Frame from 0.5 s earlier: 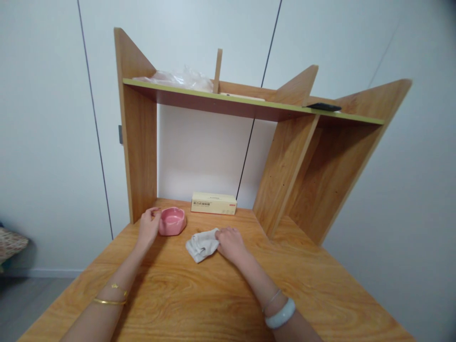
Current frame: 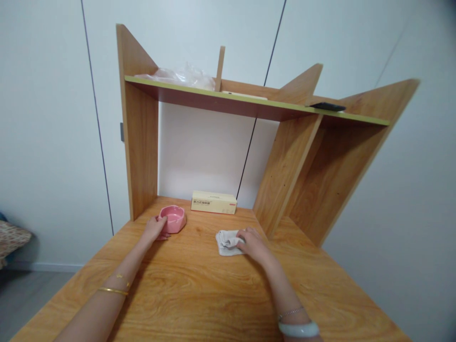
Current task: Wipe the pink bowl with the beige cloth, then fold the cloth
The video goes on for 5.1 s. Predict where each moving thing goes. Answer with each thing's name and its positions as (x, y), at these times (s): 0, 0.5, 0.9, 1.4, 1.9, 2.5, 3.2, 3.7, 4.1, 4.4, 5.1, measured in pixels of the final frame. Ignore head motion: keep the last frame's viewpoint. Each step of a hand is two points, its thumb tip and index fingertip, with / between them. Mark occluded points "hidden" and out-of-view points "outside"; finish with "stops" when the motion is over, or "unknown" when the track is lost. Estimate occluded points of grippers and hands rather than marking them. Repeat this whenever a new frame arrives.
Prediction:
pink bowl: (172, 219) (186, 224) (199, 229) (203, 232) (206, 233) (212, 238) (214, 240) (213, 232) (210, 235) (211, 240) (214, 241)
beige cloth: (230, 242) (252, 219) (253, 220) (241, 241) (241, 242) (248, 242) (244, 236) (242, 238) (241, 238) (244, 235) (239, 231)
right hand: (239, 245)/(237, 240) (267, 206)/(265, 206) (258, 207)/(257, 207) (219, 234)/(218, 231) (217, 236)/(226, 226) (222, 235)/(229, 216) (222, 239)/(231, 216) (224, 236)/(225, 222) (221, 236)/(231, 223) (223, 237)/(232, 217) (225, 237)/(232, 216)

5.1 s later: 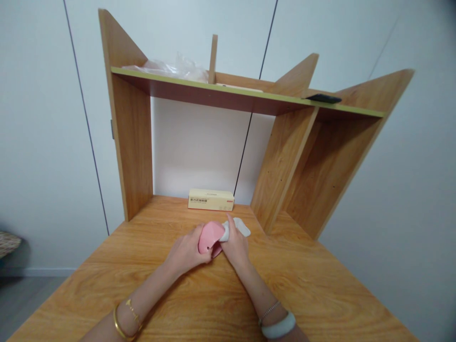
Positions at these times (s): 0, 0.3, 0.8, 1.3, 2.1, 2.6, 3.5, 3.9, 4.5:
left hand: (212, 249)/(208, 226) (211, 246)/(200, 219) (206, 246)/(199, 229) (204, 248)/(201, 226) (204, 246)/(200, 225) (206, 250)/(203, 222) (205, 245)/(200, 221) (208, 248)/(204, 223) (209, 242)/(196, 214)

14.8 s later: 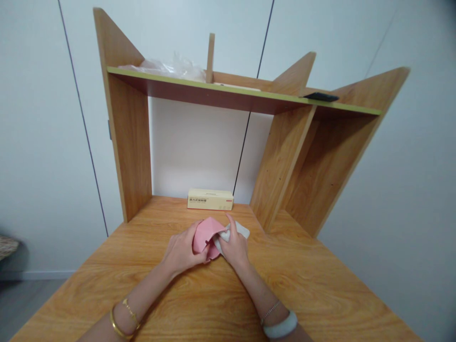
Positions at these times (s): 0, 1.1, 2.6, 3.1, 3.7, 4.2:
beige cloth: (237, 231) (235, 232) (230, 236) (235, 231) (226, 236) (225, 237)

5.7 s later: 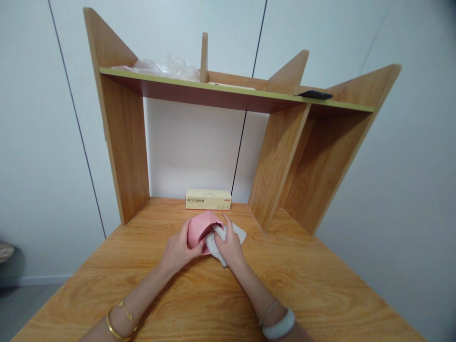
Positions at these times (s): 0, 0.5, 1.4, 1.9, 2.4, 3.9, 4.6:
pink bowl: (203, 232) (202, 242) (204, 237) (203, 237) (205, 230) (196, 232) (192, 228)
beige cloth: (222, 238) (226, 235) (223, 236) (222, 239) (220, 242) (225, 243) (204, 277)
left hand: (202, 242)/(194, 220) (200, 249)/(197, 224) (201, 244)/(195, 227) (200, 239)/(194, 219) (206, 245)/(195, 223) (189, 227)/(187, 228) (185, 224)/(184, 229)
right hand: (217, 234)/(224, 214) (216, 236)/(223, 214) (217, 232)/(228, 214) (218, 235)/(222, 216) (216, 233)/(221, 216) (232, 229)/(234, 221) (202, 224)/(205, 217)

